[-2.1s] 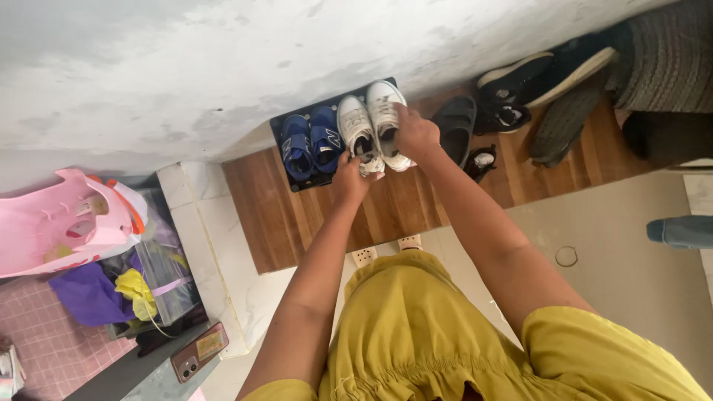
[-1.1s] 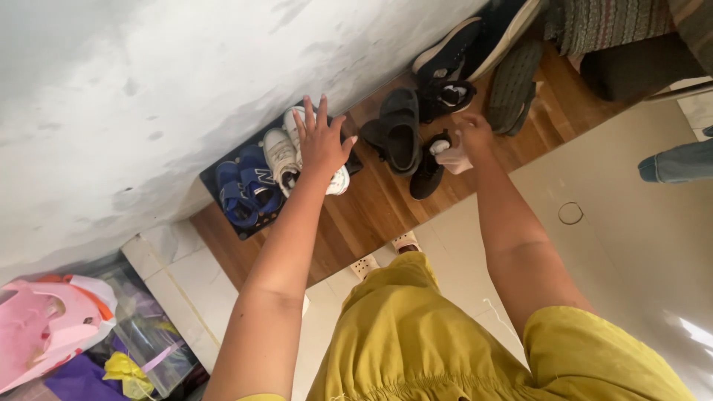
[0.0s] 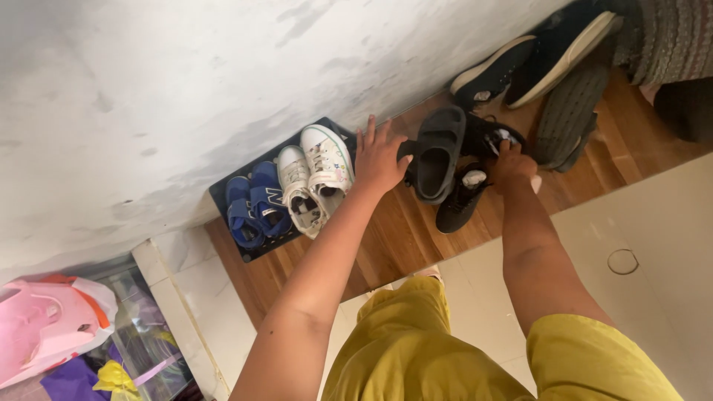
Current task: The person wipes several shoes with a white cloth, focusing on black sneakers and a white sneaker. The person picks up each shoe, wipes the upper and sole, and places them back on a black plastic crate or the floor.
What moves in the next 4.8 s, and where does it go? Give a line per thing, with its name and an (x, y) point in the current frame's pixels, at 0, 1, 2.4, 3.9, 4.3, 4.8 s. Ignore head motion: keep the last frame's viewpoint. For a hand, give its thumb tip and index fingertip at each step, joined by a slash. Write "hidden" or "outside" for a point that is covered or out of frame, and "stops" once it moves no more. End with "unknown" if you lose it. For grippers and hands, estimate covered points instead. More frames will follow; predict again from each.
black lace-up sneaker with white sole and small logo: (491, 138) (273, 154) (168, 133) (101, 165) (149, 175) (190, 182)
pinkish-white cloth: (535, 183) (334, 333) hidden hidden outside (198, 226)
left hand: (410, 159)/(405, 139) (222, 235)/(261, 195) (171, 285)/(121, 234) (25, 319)/(73, 267) (61, 323)/(78, 328) (97, 333)/(109, 339)
right hand: (494, 176)/(509, 147) (266, 294)/(266, 282) (171, 197)/(80, 116) (99, 371)/(75, 381) outside (44, 58)/(139, 114)

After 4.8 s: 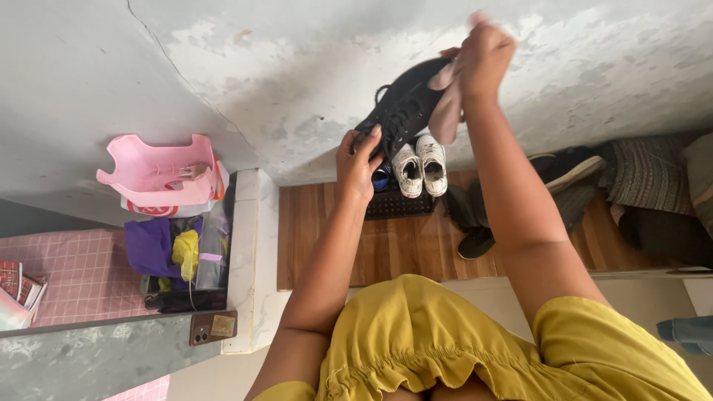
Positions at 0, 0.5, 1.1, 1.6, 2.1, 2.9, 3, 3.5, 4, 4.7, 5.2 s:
black lace-up sneaker with white sole and small logo: (403, 108) (397, 96) (407, 86) (417, 96) (427, 101) (412, 109) (416, 111) (395, 59) (410, 65) (443, 67) (434, 84)
pinkish-white cloth: (447, 102) (436, 107) (483, 60) (484, 76) (405, 95) (447, 85) (461, 97) (410, 65) (443, 60) (497, 46) (522, 33)
left hand: (377, 130)/(366, 143) (376, 113)/(366, 122) (389, 112)/(381, 123) (422, 132)/(406, 139) (422, 126)/(414, 124) (380, 107)/(380, 108) (387, 109)/(384, 110) (359, 77)/(378, 75) (381, 94)/(385, 82) (418, 127)/(401, 109) (430, 153)/(423, 133)
right hand: (481, 22)/(472, 50) (408, 83)/(425, 59) outside (510, 25)/(493, 37) (409, 94)/(407, 84) (436, 49)/(436, 45) (448, 43)/(451, 51) (426, 45)/(413, 12) (459, 37)/(468, 24) outside outside

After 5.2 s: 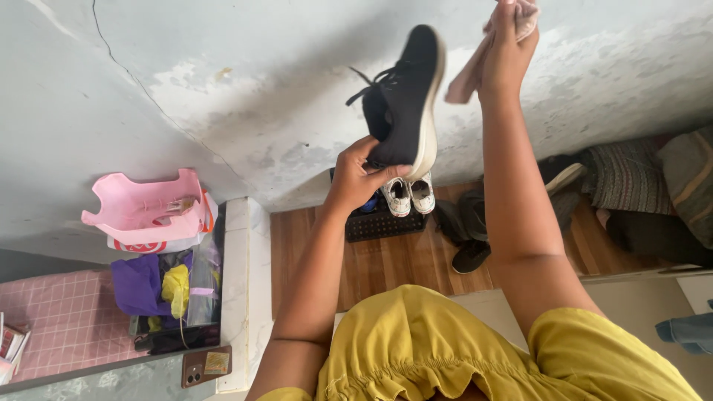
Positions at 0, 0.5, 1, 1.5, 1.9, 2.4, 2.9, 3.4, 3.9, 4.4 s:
black lace-up sneaker with white sole and small logo: (405, 106) (371, 97) (367, 128) (383, 130) (377, 129) (379, 135) (363, 127) (376, 144) (348, 115) (346, 117)
pinkish-white cloth: (486, 53) (397, 105) (380, 110) (415, 85) (402, 103) (414, 86) (388, 96) (363, 104) (375, 115) (404, 168)
left hand: (408, 171)/(399, 152) (396, 134)/(389, 122) (354, 115)/(381, 108) (346, 118)/(381, 113) (364, 108)/(392, 103) (385, 110)/(384, 125) (330, 99)/(346, 95) (345, 112)/(357, 107) (313, 115)/(337, 111) (279, 119)/(296, 107)
right hand: (497, 5)/(488, 8) (395, 108)/(405, 109) (381, 106)/(376, 95) (422, 73)/(415, 84) (398, 102)/(395, 100) (421, 92)/(412, 77) (388, 142)/(379, 111) (364, 95)/(355, 66) (363, 157)/(352, 126) (396, 161)/(405, 120)

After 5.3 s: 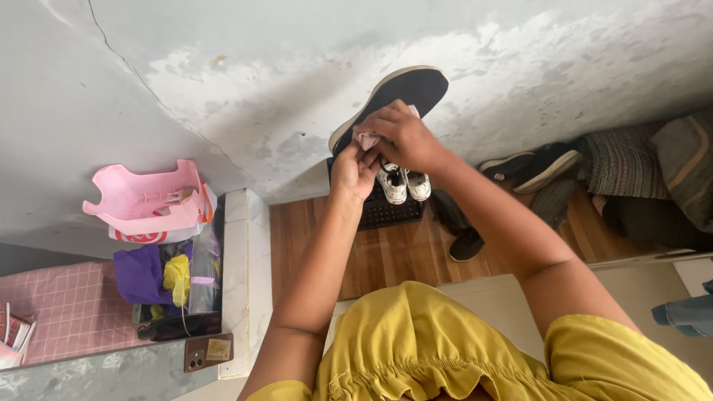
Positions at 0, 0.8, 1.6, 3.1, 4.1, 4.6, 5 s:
black lace-up sneaker with white sole and small logo: (390, 106) (385, 112) (358, 113) (365, 152) (342, 132) (319, 105) (315, 106)
pinkish-white cloth: (372, 138) (441, 77) (367, 108) (354, 87) (351, 86) (370, 116) (375, 128)
left hand: (355, 135)/(371, 132) (350, 143)/(374, 148) (332, 115)/(365, 122) (343, 142)/(346, 149) (327, 113)/(349, 108) (291, 112)/(315, 94) (302, 111)/(287, 130)
right hand: (376, 140)/(359, 122) (425, 92)/(433, 69) (368, 141)/(354, 128) (351, 113)/(337, 111) (355, 96)/(355, 66) (350, 145)/(362, 105) (365, 157)/(356, 124)

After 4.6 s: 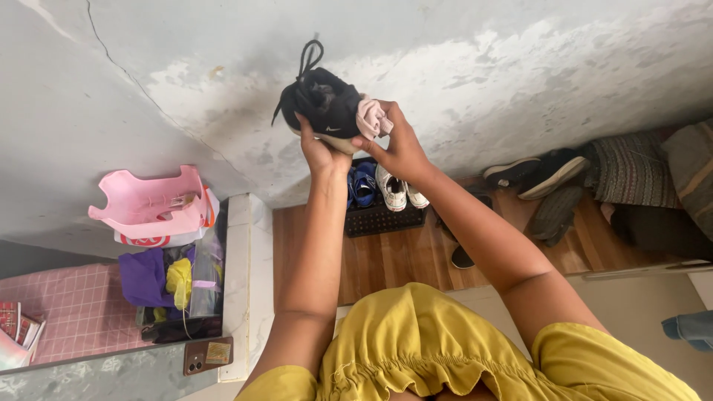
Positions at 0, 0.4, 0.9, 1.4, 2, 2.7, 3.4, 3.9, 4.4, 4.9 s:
black lace-up sneaker with white sole and small logo: (324, 108) (320, 109) (334, 101) (377, 136) (356, 131) (365, 154) (330, 138) (322, 161) (315, 150) (295, 143)
pinkish-white cloth: (373, 118) (378, 129) (374, 133) (383, 64) (371, 85) (347, 121) (351, 121) (305, 143) (325, 111) (335, 130)
left hand: (297, 114)/(320, 98) (307, 114)/(293, 132) (325, 117)/(303, 99) (369, 154)/(352, 124) (326, 140)/(349, 118) (343, 148)/(338, 134) (302, 152)/(321, 131) (305, 161)/(299, 149) (290, 162)/(301, 148) (273, 162)/(293, 142)
right hand: (354, 146)/(366, 107) (368, 159)/(360, 126) (373, 161)/(354, 148) (381, 81)/(372, 52) (373, 91)/(360, 61) (352, 123)/(337, 124) (350, 122)/(334, 91) (308, 176)/(299, 151) (325, 113)/(314, 106) (318, 143)/(319, 125)

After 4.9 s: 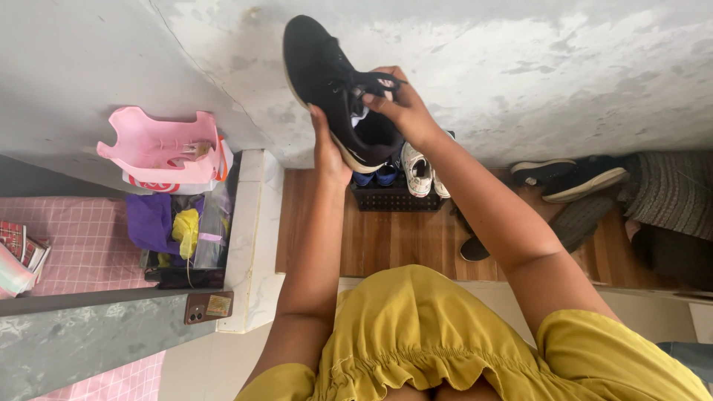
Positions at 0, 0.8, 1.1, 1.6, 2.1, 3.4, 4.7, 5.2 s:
black lace-up sneaker with white sole and small logo: (338, 95) (310, 109) (335, 123) (351, 140) (322, 143) (381, 197) (398, 201) (398, 201)
pinkish-white cloth: (387, 87) (364, 122) (342, 94) (350, 123) (374, 143) (385, 225) (537, 229) (547, 207)
left hand: (309, 112)/(331, 93) (296, 117)/(286, 115) (337, 120)/(306, 109) (349, 136)/(330, 121) (304, 138)/(304, 137) (348, 203)/(343, 201) (505, 218)/(513, 198) (495, 229)/(506, 201)
right hand: (366, 98)/(369, 78) (375, 134)/(351, 119) (353, 102)/(349, 84) (361, 145)/(353, 131) (358, 151)/(360, 134) (382, 226)/(386, 220) (546, 210)/(559, 202) (560, 192)/(582, 203)

